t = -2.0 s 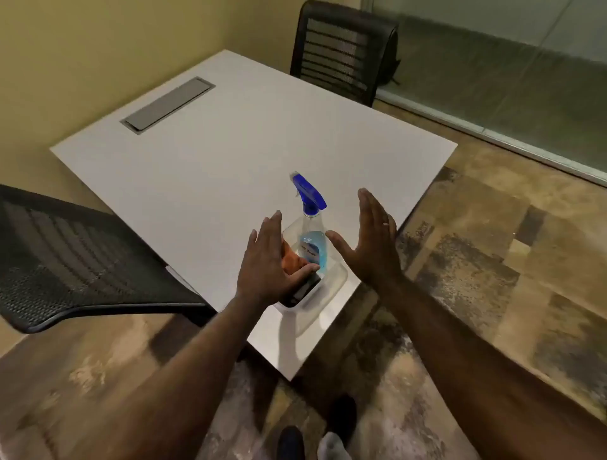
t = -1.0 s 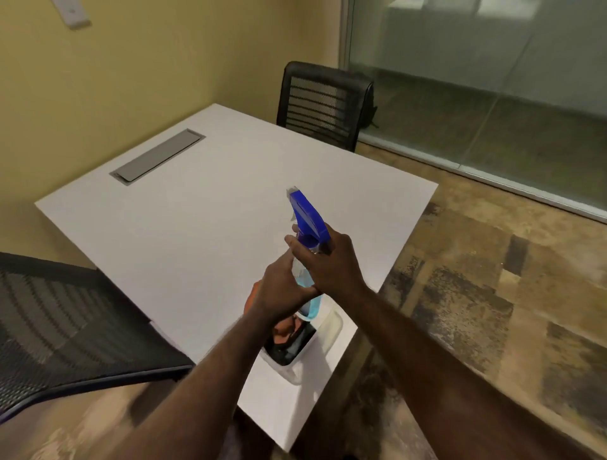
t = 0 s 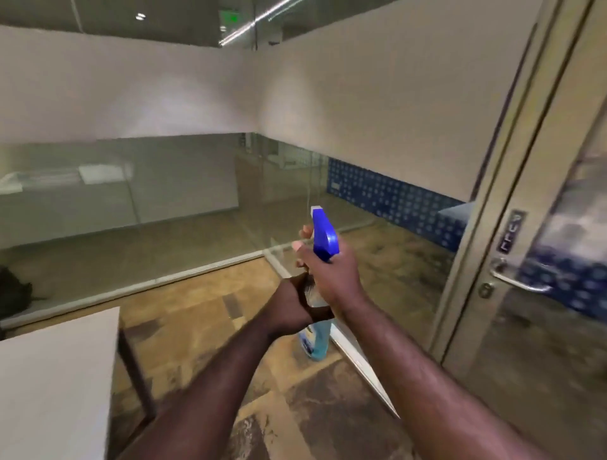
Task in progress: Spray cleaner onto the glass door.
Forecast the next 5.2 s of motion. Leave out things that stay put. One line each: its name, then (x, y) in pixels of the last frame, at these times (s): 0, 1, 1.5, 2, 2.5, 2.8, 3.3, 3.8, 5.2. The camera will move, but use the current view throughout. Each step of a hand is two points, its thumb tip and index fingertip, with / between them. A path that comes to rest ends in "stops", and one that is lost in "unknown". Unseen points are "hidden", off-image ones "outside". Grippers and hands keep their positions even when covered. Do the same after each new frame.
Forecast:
spray bottle with blue trigger: (319, 289) outside outside outside outside outside outside outside outside
left hand: (332, 315)/(330, 288) outside outside outside outside outside outside outside outside
right hand: (296, 246)/(303, 235) outside outside outside outside outside unknown

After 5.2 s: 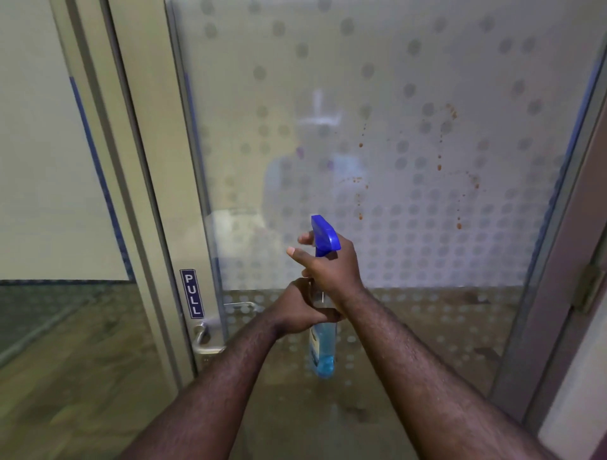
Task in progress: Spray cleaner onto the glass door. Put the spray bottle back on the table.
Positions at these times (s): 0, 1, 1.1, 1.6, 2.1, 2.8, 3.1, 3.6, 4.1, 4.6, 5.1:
spray bottle with blue trigger: (322, 298) (283, 280) (276, 295) (221, 396) outside hidden hidden hidden hidden hidden hidden
left hand: (341, 318)/(338, 288) (300, 295)/(292, 266) (295, 315)/(287, 285) (244, 407)/(238, 371) outside unknown
right hand: (291, 249)/(303, 240) (242, 224)/(266, 203) (238, 248)/(260, 224) (170, 365)/(186, 318) outside unknown

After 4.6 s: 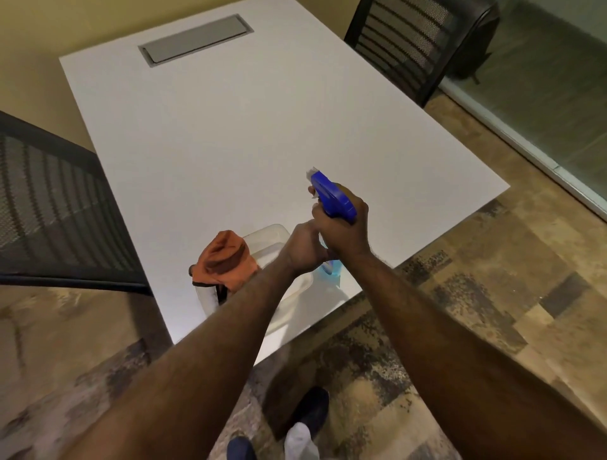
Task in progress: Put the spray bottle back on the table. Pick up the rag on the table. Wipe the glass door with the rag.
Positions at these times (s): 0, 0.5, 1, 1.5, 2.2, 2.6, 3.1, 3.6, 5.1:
spray bottle with blue trigger: (331, 230) (330, 239) (307, 250) (307, 250) (307, 250) (307, 250) (307, 250) (307, 250) hidden
orange rag with black trim: (226, 263) (226, 263) (226, 263) (226, 263) (237, 270) (236, 267) (194, 250) outside hidden
left hand: (336, 249)/(331, 230) (341, 255)/(334, 232) (321, 263)/(304, 216) (235, 257)/(225, 227) (220, 265)/(220, 237) (211, 257)/(215, 235) (137, 247)/(135, 216) outside/(301, 393) unknown
right hand: (316, 207)/(322, 188) (316, 216)/(322, 199) (311, 242)/(361, 209) (276, 294)/(305, 273) (241, 292)/(255, 287) (254, 271)/(261, 275) (248, 269)/(257, 262) outside unknown

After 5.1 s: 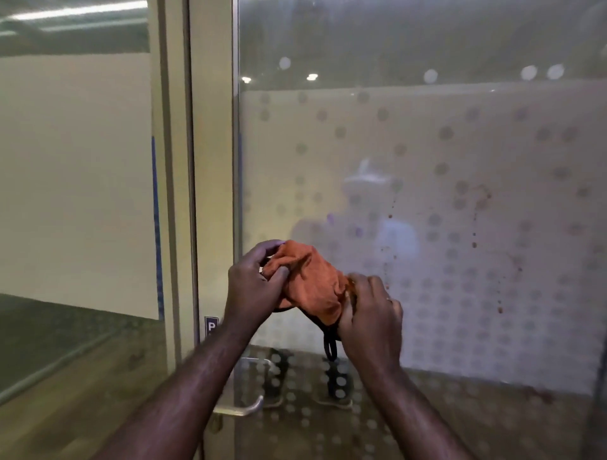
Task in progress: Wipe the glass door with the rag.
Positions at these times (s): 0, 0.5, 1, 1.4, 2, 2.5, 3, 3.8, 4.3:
orange rag with black trim: (309, 283) (327, 253) (344, 226) (333, 237) (330, 283) (344, 283) (323, 286) (332, 245) (306, 223)
left hand: (285, 267)/(289, 241) (306, 238)/(313, 214) (282, 219)/(272, 196) (288, 217)/(280, 193) (278, 217)/(279, 195) (285, 220)/(281, 195) (284, 218)/(267, 189) (277, 214)/(265, 190) (275, 215)/(264, 192)
right hand: (350, 298)/(352, 277) (313, 278)/(329, 241) (333, 231)/(351, 199) (313, 243)/(322, 213) (335, 282)/(317, 260) (343, 290)/(328, 261) (327, 283)/(311, 262) (319, 259)/(314, 225) (299, 228)/(288, 205)

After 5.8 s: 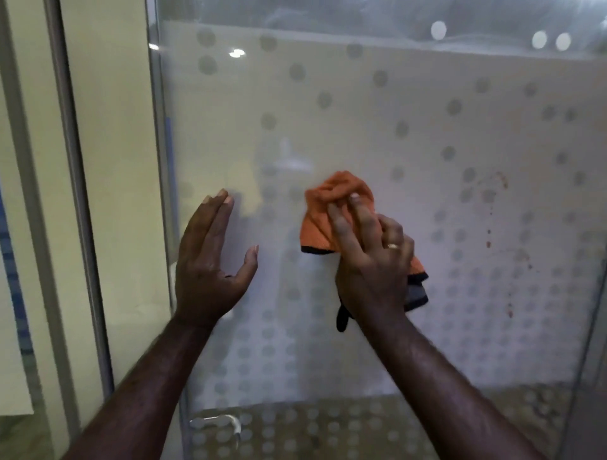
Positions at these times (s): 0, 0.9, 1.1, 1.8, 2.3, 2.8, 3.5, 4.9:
orange rag with black trim: (350, 230) (445, 269) (357, 312) (356, 324) (458, 349) (328, 393) (470, 287) hidden
right hand: (360, 240)/(342, 200) (436, 294)/(450, 246) (355, 336)/(350, 291) (358, 343)/(355, 296) (452, 375)/(468, 336) (304, 431)/(322, 381) (465, 310)/(486, 268) unknown

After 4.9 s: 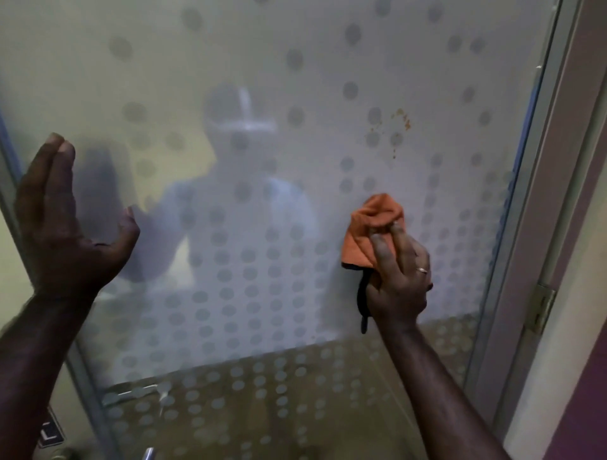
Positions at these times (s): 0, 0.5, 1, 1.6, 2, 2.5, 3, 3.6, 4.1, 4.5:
orange rag with black trim: hidden hidden (355, 214) (410, 130) (371, 97) (452, 103) (240, 87) (442, 64) (462, 164) (399, 94)

